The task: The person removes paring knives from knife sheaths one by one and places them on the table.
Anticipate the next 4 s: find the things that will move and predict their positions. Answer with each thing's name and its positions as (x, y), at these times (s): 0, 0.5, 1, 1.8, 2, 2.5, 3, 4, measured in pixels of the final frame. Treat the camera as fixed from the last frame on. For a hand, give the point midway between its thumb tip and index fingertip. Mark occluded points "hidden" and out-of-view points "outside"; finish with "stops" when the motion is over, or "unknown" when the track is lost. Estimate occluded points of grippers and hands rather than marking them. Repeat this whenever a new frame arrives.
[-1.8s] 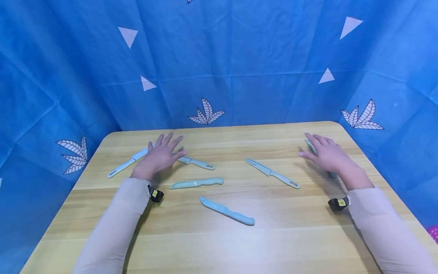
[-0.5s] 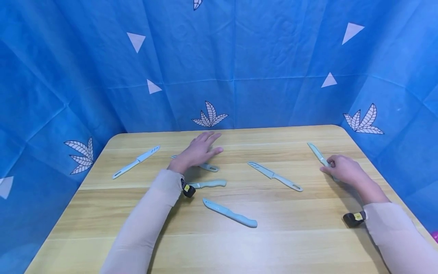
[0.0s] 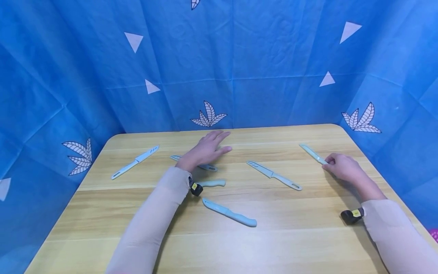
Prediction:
mint green paring knife with cream blade: (322, 161) (317, 159) (310, 156) (295, 157) (292, 157) (287, 157) (281, 158) (272, 159)
mint green knife sheath: (309, 151) (303, 150) (294, 147) (279, 150) (276, 150) (273, 150) (268, 151) (259, 152)
right hand: (324, 165) (318, 161) (309, 158) (295, 159) (293, 159) (286, 159) (282, 160) (276, 159)

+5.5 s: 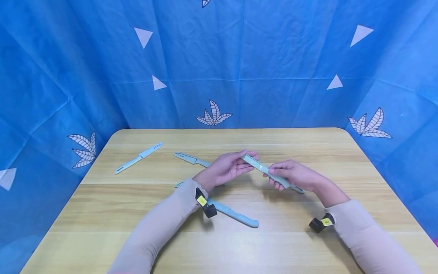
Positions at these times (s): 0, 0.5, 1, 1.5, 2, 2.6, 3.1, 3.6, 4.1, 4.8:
mint green paring knife with cream blade: (264, 170) (258, 173) (250, 177) (248, 178) (248, 178) (247, 180) (248, 180) (248, 180) stops
mint green knife sheath: (251, 161) (244, 166) (237, 170) (235, 171) stops
left hand: (248, 153) (240, 159) (234, 163) (231, 165) stops
right hand: (266, 175) (258, 178) (251, 181) (248, 184) (247, 184) (248, 187) (248, 188) (249, 189) (251, 190) (253, 189)

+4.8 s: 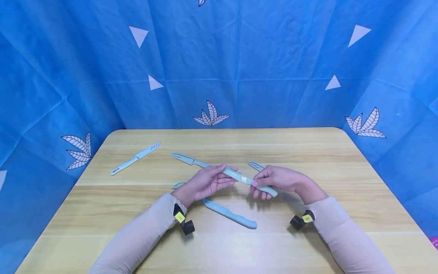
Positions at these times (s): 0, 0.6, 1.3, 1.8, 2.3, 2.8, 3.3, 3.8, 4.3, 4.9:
mint green paring knife with cream blade: (249, 181) (250, 180) (252, 180) (253, 179) (255, 179) (255, 178) (256, 177) (263, 170) (270, 164) (281, 160)
mint green knife sheath: (232, 174) (232, 173) (231, 171) (229, 170) (228, 168) (226, 167) (225, 165) (222, 161) (224, 160) (235, 155)
left hand: (228, 167) (227, 166) (226, 164) (224, 163) (223, 161) (221, 159) (220, 158) (216, 154) (219, 153) (230, 149)
right hand: (251, 190) (252, 189) (254, 188) (255, 188) (256, 187) (257, 186) (258, 185) (263, 177) (268, 169) (279, 166)

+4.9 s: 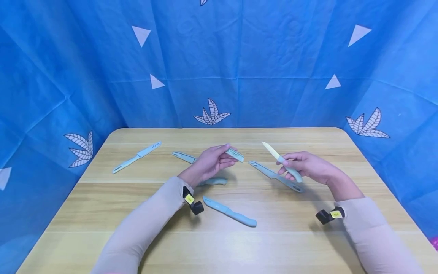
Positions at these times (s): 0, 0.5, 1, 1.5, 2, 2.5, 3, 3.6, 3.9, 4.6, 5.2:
mint green paring knife with cream blade: (281, 160) (289, 157) (296, 158) (303, 159) (309, 158) (315, 158) (315, 161) (312, 163) stops
mint green knife sheath: (235, 155) (247, 154) (261, 155) (271, 155) (281, 156) (289, 160) (299, 166) (305, 172) (306, 173) stops
left hand: (230, 148) (243, 147) (259, 149) (269, 148) (279, 150) (287, 154) (300, 160) (305, 166) (307, 167) (305, 171) (303, 171)
right hand: (279, 165) (287, 162) (294, 162) (300, 163) (306, 162) (312, 161) (313, 163) (309, 166) stops

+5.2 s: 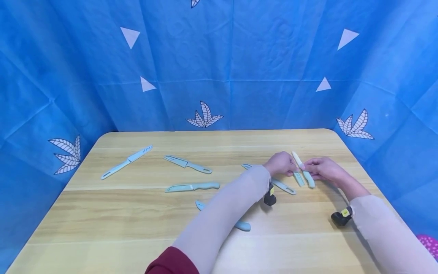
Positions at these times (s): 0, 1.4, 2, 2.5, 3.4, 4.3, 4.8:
left hand: (295, 172) (296, 171) (297, 172) (293, 167) (282, 161) (264, 162) (262, 165)

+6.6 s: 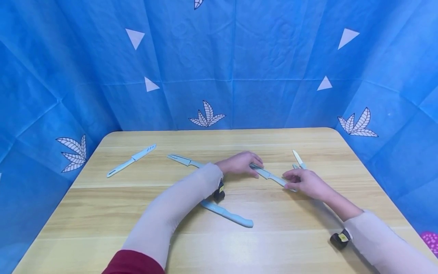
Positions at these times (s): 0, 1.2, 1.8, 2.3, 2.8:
light blue sheathed knife with slotted handle: (270, 176) (269, 176) (269, 172) (267, 170) (262, 168)
left hand: (260, 173) (258, 173) (257, 169) (255, 167) (250, 166)
right hand: (282, 182) (280, 184) (282, 178) (280, 174) (276, 168)

